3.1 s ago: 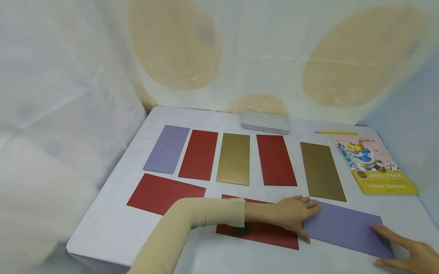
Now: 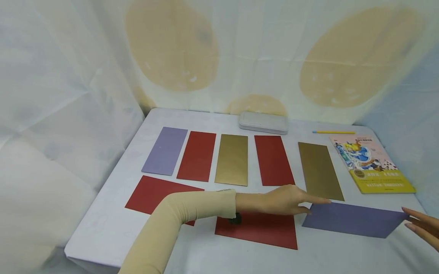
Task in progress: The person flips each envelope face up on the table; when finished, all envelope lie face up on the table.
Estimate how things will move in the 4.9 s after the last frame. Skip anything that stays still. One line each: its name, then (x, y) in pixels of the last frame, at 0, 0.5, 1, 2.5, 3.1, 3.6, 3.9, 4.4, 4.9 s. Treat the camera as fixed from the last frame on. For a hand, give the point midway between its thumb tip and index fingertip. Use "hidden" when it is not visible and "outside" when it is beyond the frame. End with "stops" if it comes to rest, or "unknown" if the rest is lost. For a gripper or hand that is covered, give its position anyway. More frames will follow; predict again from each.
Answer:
purple envelope: (353, 219) (352, 225) (348, 229) (344, 233) stops
left hand: (319, 209) (319, 207) (314, 208) (309, 224) (308, 224) (298, 225) (291, 229) (267, 235) (242, 229)
right hand: (405, 209) (402, 218) (390, 223) (378, 231) (374, 234) (367, 222) (348, 215) (309, 212) (286, 211)

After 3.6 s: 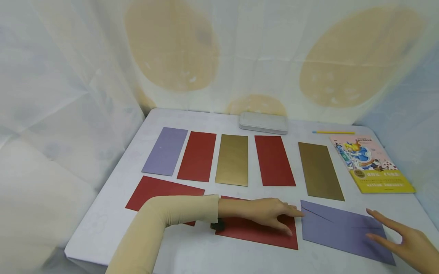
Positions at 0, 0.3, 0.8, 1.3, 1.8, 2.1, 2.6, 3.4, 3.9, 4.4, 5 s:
red envelope: (257, 224) (257, 224) (257, 224) (257, 224) (257, 224) (257, 224) (256, 222) (257, 213) (255, 204) (255, 197) (256, 192)
left hand: (299, 225) (291, 229) (268, 235) (242, 229) (227, 224) (228, 222) (227, 222) (226, 212) (225, 202) (225, 195) (225, 185)
right hand: (367, 222) (348, 215) (309, 213) (286, 211) (280, 215) (280, 216) (279, 219) (288, 222) (289, 221) (290, 204) (290, 189)

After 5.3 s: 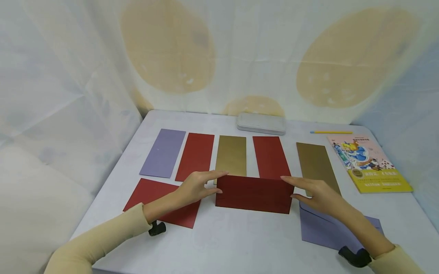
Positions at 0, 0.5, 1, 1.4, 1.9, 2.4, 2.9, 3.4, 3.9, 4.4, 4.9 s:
red envelope: (254, 194) (254, 203) (252, 213) (251, 219) stops
left hand: (225, 183) (224, 189) (224, 198) (223, 203) (222, 202) (219, 212) (218, 214) (210, 210) (191, 203) (167, 201) (148, 203)
right hand: (286, 188) (287, 197) (285, 206) (284, 212) (284, 212) (282, 219) (281, 218) (275, 213) (256, 199) (233, 194) (217, 189)

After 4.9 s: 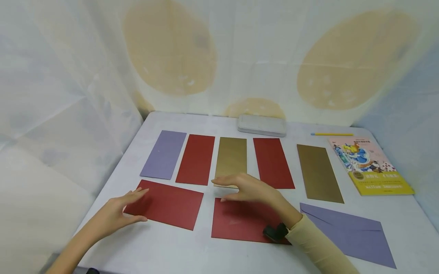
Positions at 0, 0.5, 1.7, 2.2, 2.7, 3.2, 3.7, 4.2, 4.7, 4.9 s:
red envelope: (164, 204) (164, 204) (164, 204) (162, 205) (161, 206) (157, 205) (158, 204) (160, 199) (161, 192) (163, 190)
left hand: (149, 204) (138, 207) (140, 206) (140, 204) (137, 205) (130, 202) (129, 198) (132, 190) (129, 184) (133, 180)
right hand: (218, 191) (200, 198) (193, 207) (193, 206) (191, 207) (188, 209) (186, 204) (185, 208) (189, 195) (191, 190)

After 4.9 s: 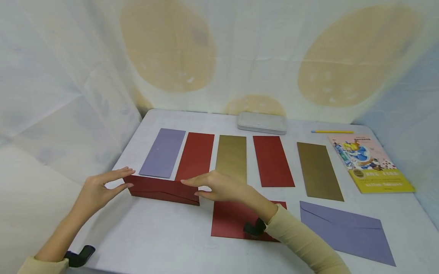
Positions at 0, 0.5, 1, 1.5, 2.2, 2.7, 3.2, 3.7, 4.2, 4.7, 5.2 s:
red envelope: (162, 190) (164, 193) (161, 205) (162, 209) stops
left hand: (132, 179) (139, 178) (140, 188) (143, 193) (140, 198) (138, 204) (138, 193) (142, 177) (147, 169) (151, 167) (152, 169)
right hand: (191, 189) (194, 184) (194, 193) (197, 199) (195, 204) (195, 209) (194, 198) (185, 176) (175, 163) (171, 161) (172, 161)

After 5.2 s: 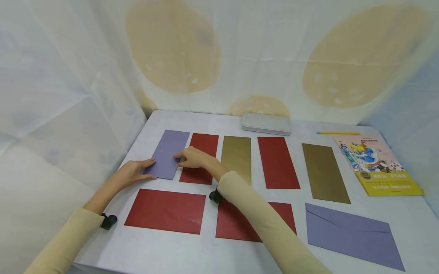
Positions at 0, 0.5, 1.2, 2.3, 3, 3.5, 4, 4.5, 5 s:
purple envelope: (167, 154) (168, 151) (164, 147) (165, 149) (163, 150) (160, 149) (156, 148) (157, 153) (159, 156)
left hand: (156, 170) (155, 170) (153, 170) (152, 174) (150, 162) (149, 162) (138, 161) (140, 167) (141, 170)
right hand: (176, 162) (184, 145) (177, 142) (170, 137) (166, 137) (168, 137) (169, 153) (171, 165) (171, 165)

